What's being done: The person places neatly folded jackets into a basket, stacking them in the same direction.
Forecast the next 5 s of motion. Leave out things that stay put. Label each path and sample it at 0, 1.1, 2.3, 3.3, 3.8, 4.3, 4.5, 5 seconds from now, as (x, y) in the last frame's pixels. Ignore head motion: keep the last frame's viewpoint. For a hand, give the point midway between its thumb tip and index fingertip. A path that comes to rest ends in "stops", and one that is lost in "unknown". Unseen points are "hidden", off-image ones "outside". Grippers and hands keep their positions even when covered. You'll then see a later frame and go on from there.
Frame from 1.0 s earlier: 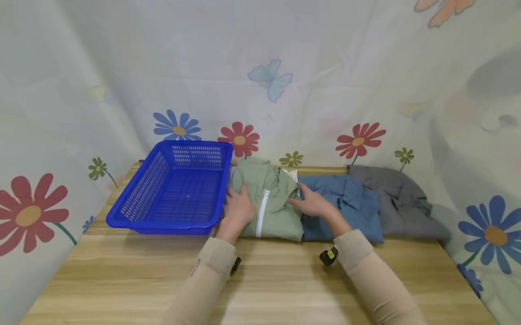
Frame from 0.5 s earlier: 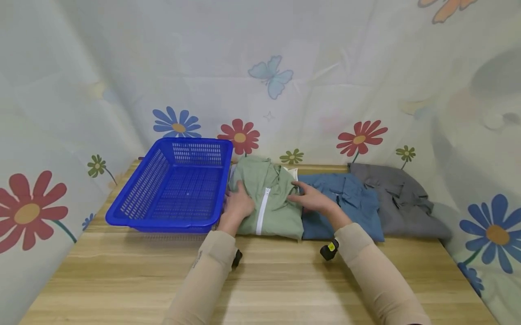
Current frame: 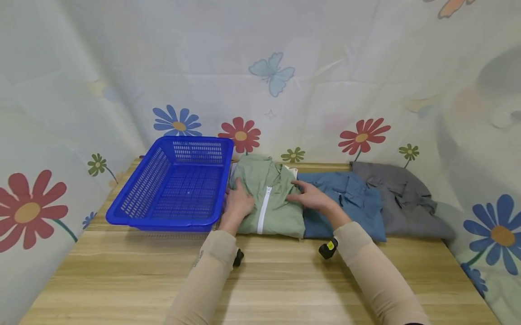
folded green jacket with white zipper: (268, 198) (272, 202) (281, 201) (280, 187) (273, 181) (258, 176) (249, 174) (224, 167)
left hand: (238, 185) (243, 192) (248, 188) (248, 175) (238, 167) (222, 164) (215, 161) (194, 155)
right hand: (283, 187) (285, 192) (296, 191) (301, 179) (294, 173) (280, 168) (273, 165) (250, 158)

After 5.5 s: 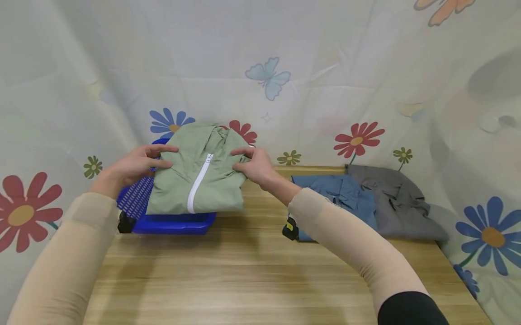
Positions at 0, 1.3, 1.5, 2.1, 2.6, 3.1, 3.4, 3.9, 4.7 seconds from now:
folded green jacket with white zipper: (203, 169) (172, 180) (171, 180) (179, 181) (200, 183) (206, 178) (206, 177) (206, 186) (206, 186)
blue plastic basket: (169, 190) (171, 187) (170, 187) (179, 186) (198, 186) stops
left hand: (174, 157) (147, 167) (147, 169) (154, 171) (173, 171) (180, 167) (180, 165) (176, 154) (224, 173)
right hand: (227, 160) (198, 174) (197, 175) (207, 177) (225, 177) (232, 172) (232, 171) (234, 159) (259, 179)

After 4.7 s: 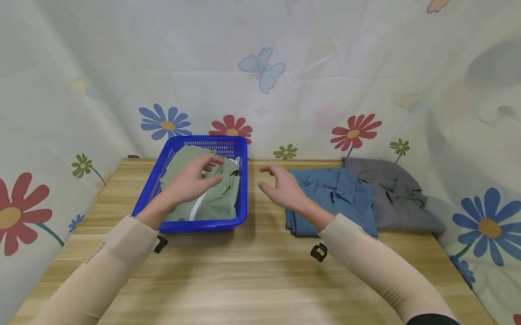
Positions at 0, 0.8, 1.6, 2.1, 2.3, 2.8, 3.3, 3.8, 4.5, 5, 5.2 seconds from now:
folded blue jacket: (332, 201) (332, 201) (328, 202) (320, 202) (314, 202) (312, 202) (312, 202) (313, 204) (315, 208) stops
left hand: (219, 170) (276, 208) (290, 204) (281, 197) (278, 196) (274, 194) (278, 193) (278, 195) (278, 200) stops
right hand: (255, 175) (309, 200) (327, 205) (317, 205) (312, 205) (330, 194) (332, 195) (332, 197) (333, 203) stops

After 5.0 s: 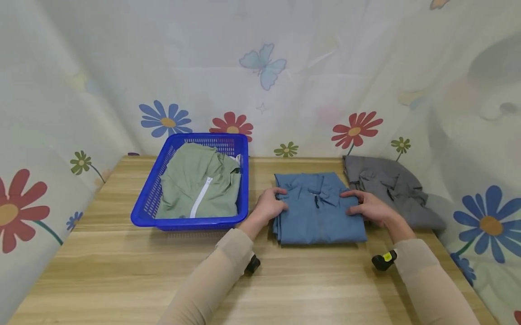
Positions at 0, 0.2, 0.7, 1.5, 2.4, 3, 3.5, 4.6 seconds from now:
folded blue jacket: (317, 208) (319, 208) (320, 203) (315, 191) (285, 179) (261, 173) (239, 171) (204, 173)
left hand: (282, 199) (283, 198) (283, 192) (276, 181) (246, 170) (223, 165) (202, 163) (170, 165)
right hand: (336, 202) (336, 201) (337, 193) (334, 178) (309, 168) (287, 161) (267, 160) (233, 162)

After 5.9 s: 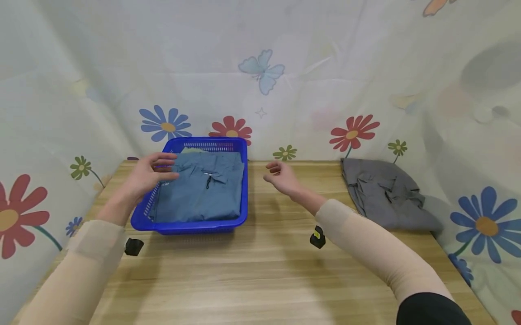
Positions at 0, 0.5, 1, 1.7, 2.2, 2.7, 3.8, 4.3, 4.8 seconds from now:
folded gray jacket: (388, 194) (388, 194) (388, 194) (388, 194) (385, 193) (380, 194) (349, 197) (335, 200) (322, 204)
left hand: (175, 165) (197, 174) (212, 183) (223, 189) (233, 189) (249, 189) (292, 211) (292, 205) (284, 198)
right hand: (260, 172) (280, 184) (312, 183) (368, 178) (386, 187) (382, 191) (349, 194) (337, 196) (324, 198)

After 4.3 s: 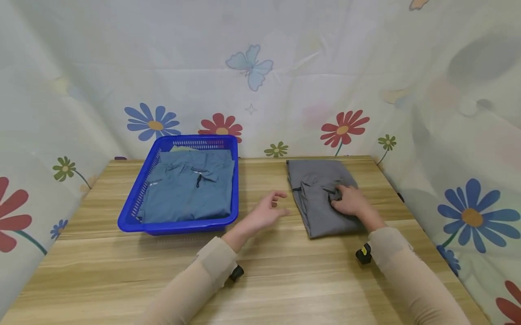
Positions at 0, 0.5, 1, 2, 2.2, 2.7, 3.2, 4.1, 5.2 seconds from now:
folded gray jacket: (325, 197) (312, 201) (302, 204) (299, 207) (300, 207) (301, 208) (302, 210) (302, 210) (306, 202)
left hand: (283, 202) (276, 196) (271, 191) (273, 196) (273, 196) (273, 198) (275, 200) (275, 199) (276, 188)
right hand: (328, 192) (316, 195) (307, 197) (305, 200) (313, 199) (317, 202) (315, 205) (315, 204) (321, 195)

